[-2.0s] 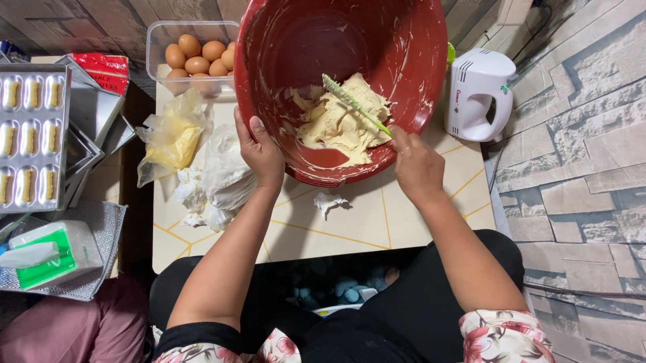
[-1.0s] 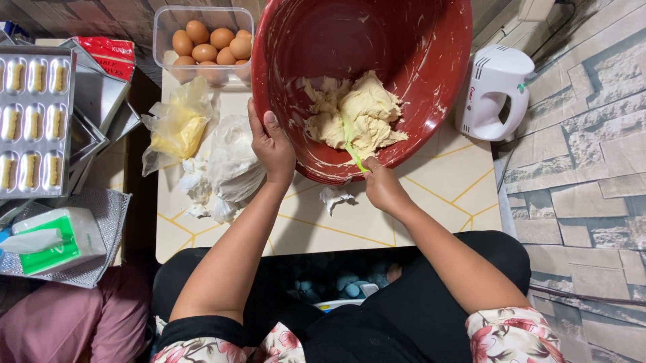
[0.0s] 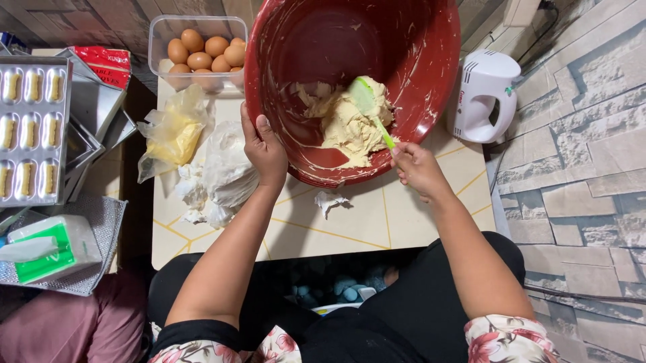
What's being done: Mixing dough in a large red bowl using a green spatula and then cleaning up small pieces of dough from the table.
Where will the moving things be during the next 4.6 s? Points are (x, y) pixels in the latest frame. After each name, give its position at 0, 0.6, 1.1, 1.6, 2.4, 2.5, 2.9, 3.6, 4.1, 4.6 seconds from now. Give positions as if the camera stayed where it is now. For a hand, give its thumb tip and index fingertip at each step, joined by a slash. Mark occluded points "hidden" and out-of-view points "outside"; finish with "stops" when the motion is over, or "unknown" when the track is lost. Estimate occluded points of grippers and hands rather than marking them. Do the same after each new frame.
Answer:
green spatula: (378, 124) (375, 121) (382, 115) (392, 104) (339, 149) (330, 155) (322, 143) (364, 112) (399, 126) (337, 148)
right hand: (396, 153)/(394, 146) (392, 152)/(386, 141) (397, 145)/(396, 138) (412, 145)/(418, 129) (370, 185)/(364, 175) (358, 189)/(353, 180) (348, 180)/(344, 165) (392, 142)/(388, 130) (432, 164)/(424, 147) (361, 181)/(356, 171)

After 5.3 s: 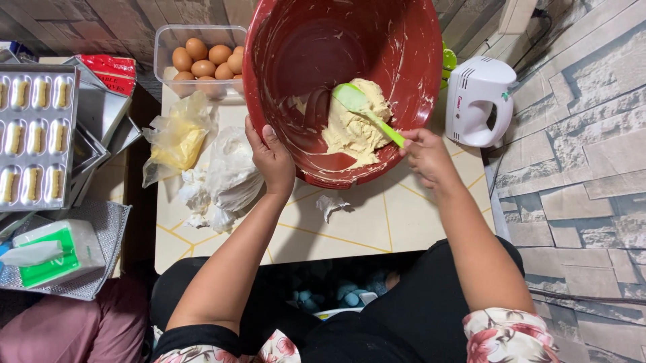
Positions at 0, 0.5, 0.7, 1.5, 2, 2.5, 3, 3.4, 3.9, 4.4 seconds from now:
large red mixing bowl: (343, 81) (359, 88) (356, 88) (361, 88) (359, 88) (352, 88) (363, 89) (363, 90) (358, 89) (340, 84)
green spatula: (374, 119) (417, 147) (365, 163) (324, 126) (373, 139) (350, 145) (354, 163) (352, 171) (323, 161) (411, 100)
lump of pale yellow dough: (356, 122) (366, 131) (370, 127) (370, 124) (364, 130) (361, 126) (363, 129) (363, 130) (364, 129) (362, 123)
left hand: (266, 130)/(248, 115) (271, 130)/(258, 116) (271, 131)/(257, 117) (273, 132)/(257, 116) (269, 127)/(255, 112) (263, 131)/(251, 116) (273, 137)/(261, 120) (275, 135)/(263, 118) (269, 135)/(256, 120) (252, 130)/(241, 116)
right hand: (405, 144)/(401, 134) (451, 177)/(446, 164) (396, 192)/(393, 186) (354, 162)/(347, 154) (405, 173)/(401, 151) (380, 194)/(374, 174) (374, 211)/(368, 182) (364, 205)/(359, 183) (352, 192)/(343, 174) (427, 163)/(426, 143)

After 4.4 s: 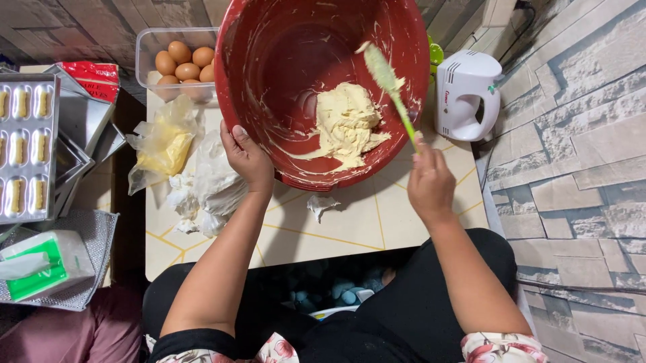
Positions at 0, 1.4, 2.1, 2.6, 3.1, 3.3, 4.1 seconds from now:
large red mixing bowl: (323, 83) (324, 82) (339, 85) (342, 85) (339, 86) (335, 84) (323, 81)
green spatula: (395, 97) (357, 140) (356, 155) (328, 176) (319, 146) (399, 87) (392, 98)
left hand: (235, 132)/(224, 119) (234, 125)/(241, 135) (246, 128)/(252, 137) (253, 137)/(256, 141) (246, 135)/(251, 140) (244, 132)/(250, 139) (231, 126)/(239, 135)
right hand: (414, 159)/(413, 140) (386, 176)/(385, 162) (382, 188)/(385, 183) (339, 198)/(341, 208) (337, 171)/(338, 181) (413, 141)/(403, 133) (407, 154)/(398, 145)

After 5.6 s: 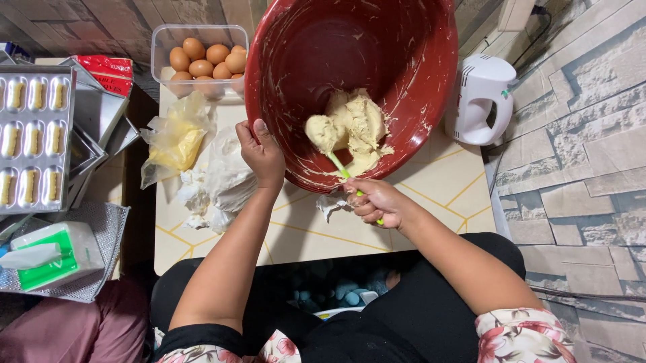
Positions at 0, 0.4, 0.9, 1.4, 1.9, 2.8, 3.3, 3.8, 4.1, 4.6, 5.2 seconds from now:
large red mixing bowl: (351, 82) (346, 82) (345, 82) (343, 84) (341, 81) (347, 84) (346, 85) (360, 92) (359, 89) (350, 84) (348, 84)
green spatula: (338, 164) (369, 143) (388, 125) (377, 121) (390, 121) (387, 116) (426, 123) (392, 174) (374, 187) (324, 180) (427, 94)
right hand: (349, 183)/(355, 191) (394, 163)/(390, 166) (399, 147)/(393, 145) (394, 150)/(392, 145) (405, 141)/(396, 138) (399, 140)/(396, 145) (449, 157)/(445, 139) (421, 203)/(416, 195) (399, 212)/(395, 207) (349, 201)/(341, 193) (429, 145)/(433, 140)

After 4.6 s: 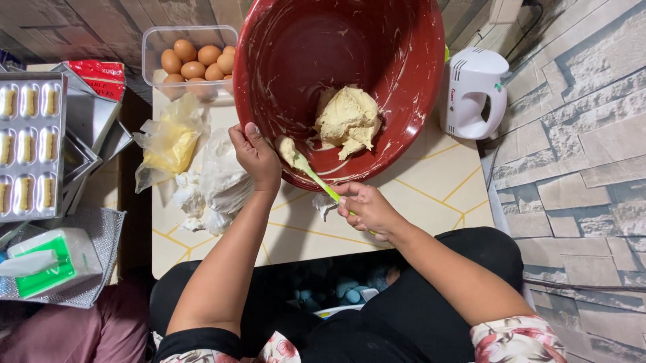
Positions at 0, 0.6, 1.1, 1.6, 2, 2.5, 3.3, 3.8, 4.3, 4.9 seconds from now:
green spatula: (317, 179) (417, 89) (381, 120) (384, 120) (400, 100) (359, 121) (355, 120) (350, 132) (356, 130) (352, 138)
right hand: (343, 200)/(334, 192) (420, 141)/(424, 136) (400, 151)/(397, 143) (409, 154)/(407, 148) (417, 146)/(419, 145) (389, 161)/(387, 151) (377, 162)/(380, 150) (373, 173)/(373, 167) (392, 179)/(380, 153) (378, 189)/(370, 161)

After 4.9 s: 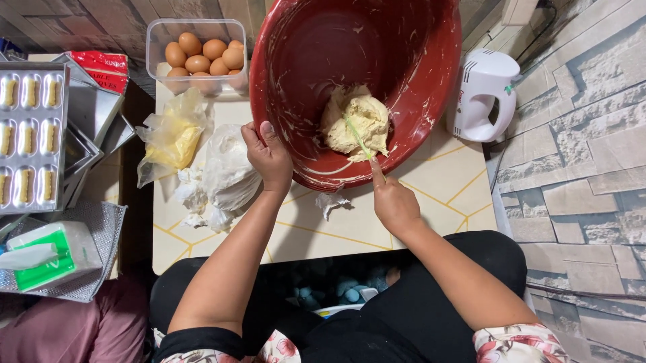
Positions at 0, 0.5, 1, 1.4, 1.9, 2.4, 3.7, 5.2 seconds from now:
large red mixing bowl: (355, 81) (355, 82) (347, 79) (357, 82) (354, 81) (338, 77) (345, 81) (343, 82)
green spatula: (359, 139) (358, 159) (330, 148) (392, 126) (387, 120) (398, 108) (376, 148) (350, 173)
left hand: (263, 125)/(265, 130) (263, 125)/(267, 129) (254, 122)/(259, 128) (262, 122)/(265, 127) (255, 117)/(260, 125) (242, 116)/(250, 124) (254, 119)/(258, 125) (251, 119)/(256, 126)
right hand: (384, 191)/(377, 163) (377, 191)/(366, 171) (353, 170)/(344, 154) (408, 141)/(396, 142) (398, 156)/(399, 143) (415, 147)/(406, 140) (406, 175)/(405, 182) (358, 185)/(358, 185)

